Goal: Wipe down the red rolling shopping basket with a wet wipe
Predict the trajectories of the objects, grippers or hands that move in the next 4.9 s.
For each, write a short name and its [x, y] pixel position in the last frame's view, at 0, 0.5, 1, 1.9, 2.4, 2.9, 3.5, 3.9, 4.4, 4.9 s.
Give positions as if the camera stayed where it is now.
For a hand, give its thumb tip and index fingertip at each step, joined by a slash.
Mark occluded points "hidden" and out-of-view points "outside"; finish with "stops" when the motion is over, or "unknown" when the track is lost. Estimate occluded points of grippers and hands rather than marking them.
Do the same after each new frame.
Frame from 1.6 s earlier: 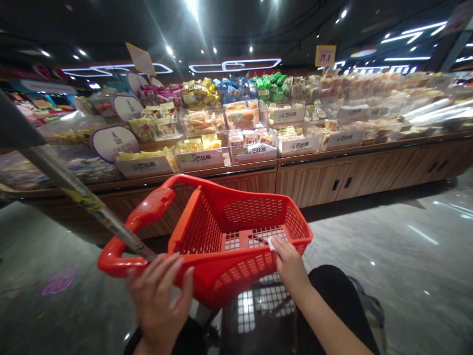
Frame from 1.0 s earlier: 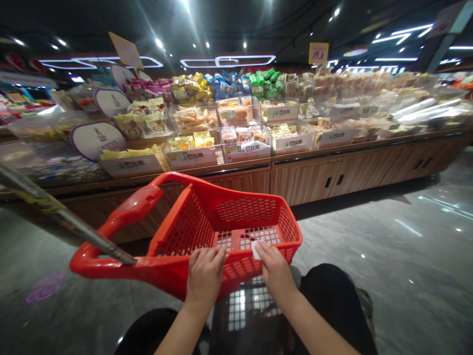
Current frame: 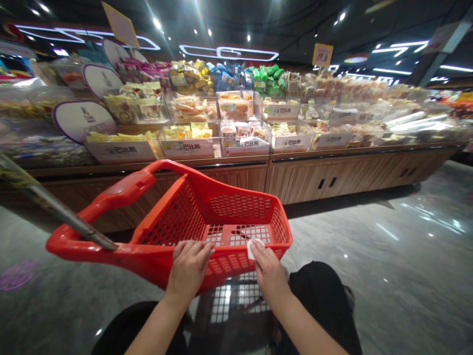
red rolling shopping basket: [207, 229] [201, 230] [199, 230] [190, 231] [187, 231] [188, 231] [188, 231] [188, 233] [189, 234] [192, 237]
white wet wipe: [252, 248] [260, 251] [269, 256] [273, 273] [257, 272] [255, 265] [254, 263] [258, 254] [260, 253] [261, 262]
left hand: [212, 250]/[214, 246] [201, 251]/[206, 246] [194, 252]/[200, 248] [247, 274]/[247, 276] [240, 276]/[241, 277] [243, 281]/[241, 279] [239, 285]/[239, 284] [242, 300]/[236, 291] [241, 299]/[235, 296] [238, 311]/[232, 307]
right hand: [261, 261]/[249, 243] [268, 263]/[257, 245] [277, 268]/[264, 250] [273, 267]/[270, 265] [257, 280]/[253, 267] [262, 272]/[252, 262] [261, 270]/[252, 266] [265, 259]/[256, 255] [267, 258]/[260, 253] [268, 267]/[258, 257]

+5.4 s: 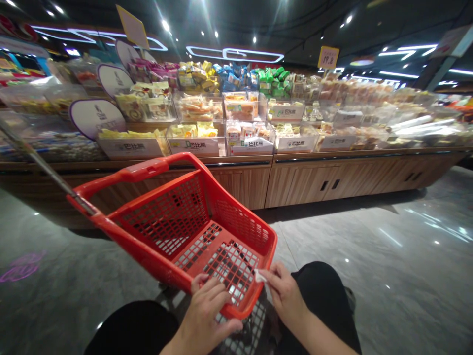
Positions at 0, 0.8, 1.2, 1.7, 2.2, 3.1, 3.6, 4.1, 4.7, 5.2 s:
red rolling shopping basket: [202, 233] [210, 237] [215, 238] [209, 236] [209, 234] [210, 239] [216, 239] [218, 232] stops
white wet wipe: [260, 276] [280, 251] [268, 272] [267, 261] [261, 266] [263, 276] [262, 298] [251, 286] [249, 263] [241, 272]
left hand: [243, 323]/[231, 306] [240, 331]/[223, 317] [221, 337]/[215, 317] [251, 293]/[248, 280] [242, 289]/[240, 296] [237, 310]/[238, 315] [229, 311]/[228, 318] [213, 309]/[208, 318] [245, 293]/[246, 299] [235, 300]/[237, 306]
right hand: [268, 280]/[256, 274] [286, 254]/[275, 248] [276, 277]/[265, 270] [273, 264]/[266, 257] [268, 273]/[255, 263] [271, 279]/[259, 273] [270, 295]/[255, 290] [261, 289]/[247, 282] [256, 268]/[242, 263] [250, 280]/[235, 273]

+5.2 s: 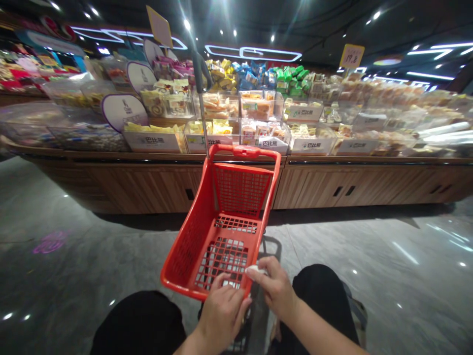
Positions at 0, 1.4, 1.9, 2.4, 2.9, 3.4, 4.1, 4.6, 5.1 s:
red rolling shopping basket: [228, 227] [222, 235] [225, 235] [223, 232] [219, 228] [218, 231] [217, 236] [227, 235] [227, 236]
white wet wipe: [252, 270] [255, 240] [257, 237] [243, 259] [244, 250] [252, 243] [240, 256] [253, 244] [264, 231]
left hand: [244, 297]/[246, 303] [219, 319]/[217, 330] [209, 317]/[213, 322] [233, 284]/[230, 268] [232, 271]/[235, 275] [227, 279]/[226, 280] [217, 292]/[218, 294] [214, 285]/[214, 290] [207, 280]/[206, 287]
right hand: [261, 279]/[246, 271] [261, 247]/[250, 240] [264, 243]/[252, 236] [250, 266]/[237, 257] [253, 255]/[240, 247] [260, 252]/[245, 243] [246, 263]/[234, 255] [261, 253]/[247, 242] [270, 240]/[258, 231]

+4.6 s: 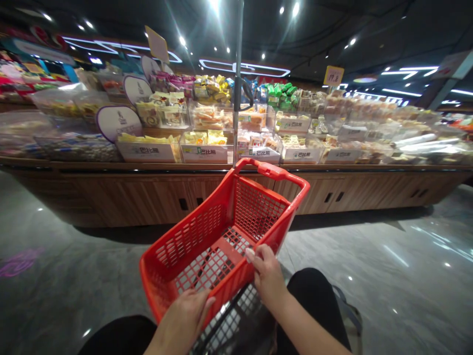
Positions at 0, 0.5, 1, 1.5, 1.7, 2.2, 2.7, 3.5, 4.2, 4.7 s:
red rolling shopping basket: [223, 245] [223, 245] [220, 244] [220, 241] [219, 241] [215, 240] [213, 240] [209, 241] [206, 242] [204, 242]
white wet wipe: [249, 252] [260, 239] [259, 237] [266, 228] [260, 235] [275, 222] [271, 226] [279, 223] [279, 228] [286, 228]
left hand: [211, 298]/[210, 303] [204, 293]/[203, 301] [207, 275]/[199, 280] [238, 249]/[235, 255] [237, 249]/[234, 256] [232, 251]/[228, 260] [228, 252]/[224, 261] [219, 256]/[218, 259] [206, 260]/[207, 259] [199, 260]/[200, 259]
right hand: [258, 262]/[244, 251] [266, 248]/[255, 239] [266, 242]/[256, 235] [273, 234]/[263, 225] [266, 241]/[256, 229] [279, 227]/[271, 218] [276, 231]/[268, 225] [284, 232]/[275, 225] [287, 236]/[277, 225] [295, 236]/[283, 224]

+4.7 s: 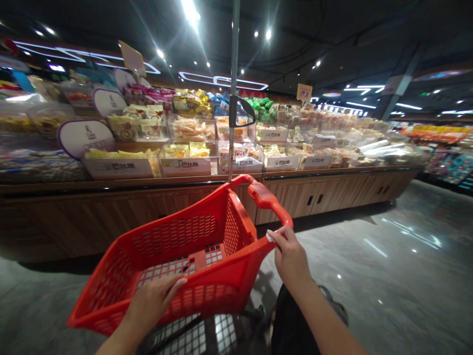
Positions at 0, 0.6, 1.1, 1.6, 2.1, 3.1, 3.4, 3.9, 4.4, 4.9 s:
red rolling shopping basket: [188, 261] [188, 258] [190, 251] [190, 249] [189, 251] [192, 250] [194, 249] [194, 251] [188, 254] [184, 253]
white wet wipe: [270, 236] [261, 244] [266, 241] [265, 250] [261, 246] [256, 260] [253, 246] [238, 260] [240, 245] [231, 243]
left hand: [183, 282]/[184, 280] [200, 274]/[197, 255] [249, 254]/[247, 241] [233, 264]/[233, 250] [224, 276]/[224, 258] [209, 284]/[212, 266] [194, 292]/[200, 270] [188, 300]/[186, 266] [224, 293]/[217, 271] [218, 293]/[215, 276]
right hand: [278, 242]/[267, 232] [270, 253]/[257, 241] [276, 246]/[262, 239] [278, 253]/[260, 253] [272, 244]/[259, 252] [268, 270]/[249, 259] [263, 256]/[248, 247] [249, 269]/[233, 257] [250, 259]/[232, 248] [240, 249]/[227, 248]

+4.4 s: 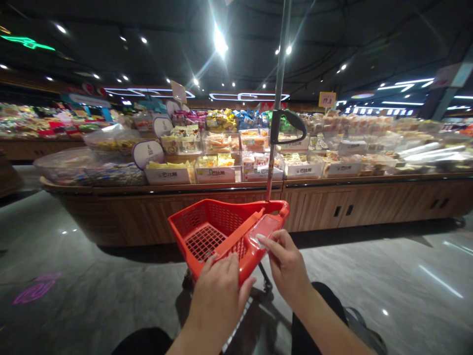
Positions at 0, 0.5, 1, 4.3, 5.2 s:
red rolling shopping basket: [220, 242] [217, 241] [216, 246] [230, 241] [220, 241]
white wet wipe: [261, 239] [254, 238] [238, 245] [286, 232] [246, 240]
left hand: [248, 277]/[242, 258] [243, 276]/[241, 263] [235, 294]/[234, 278] [221, 286]/[224, 262] [243, 270]/[246, 258]
right hand: [270, 252]/[255, 240] [261, 244]/[250, 241] [247, 248]/[237, 247] [293, 240]/[283, 235] [255, 246]/[248, 251]

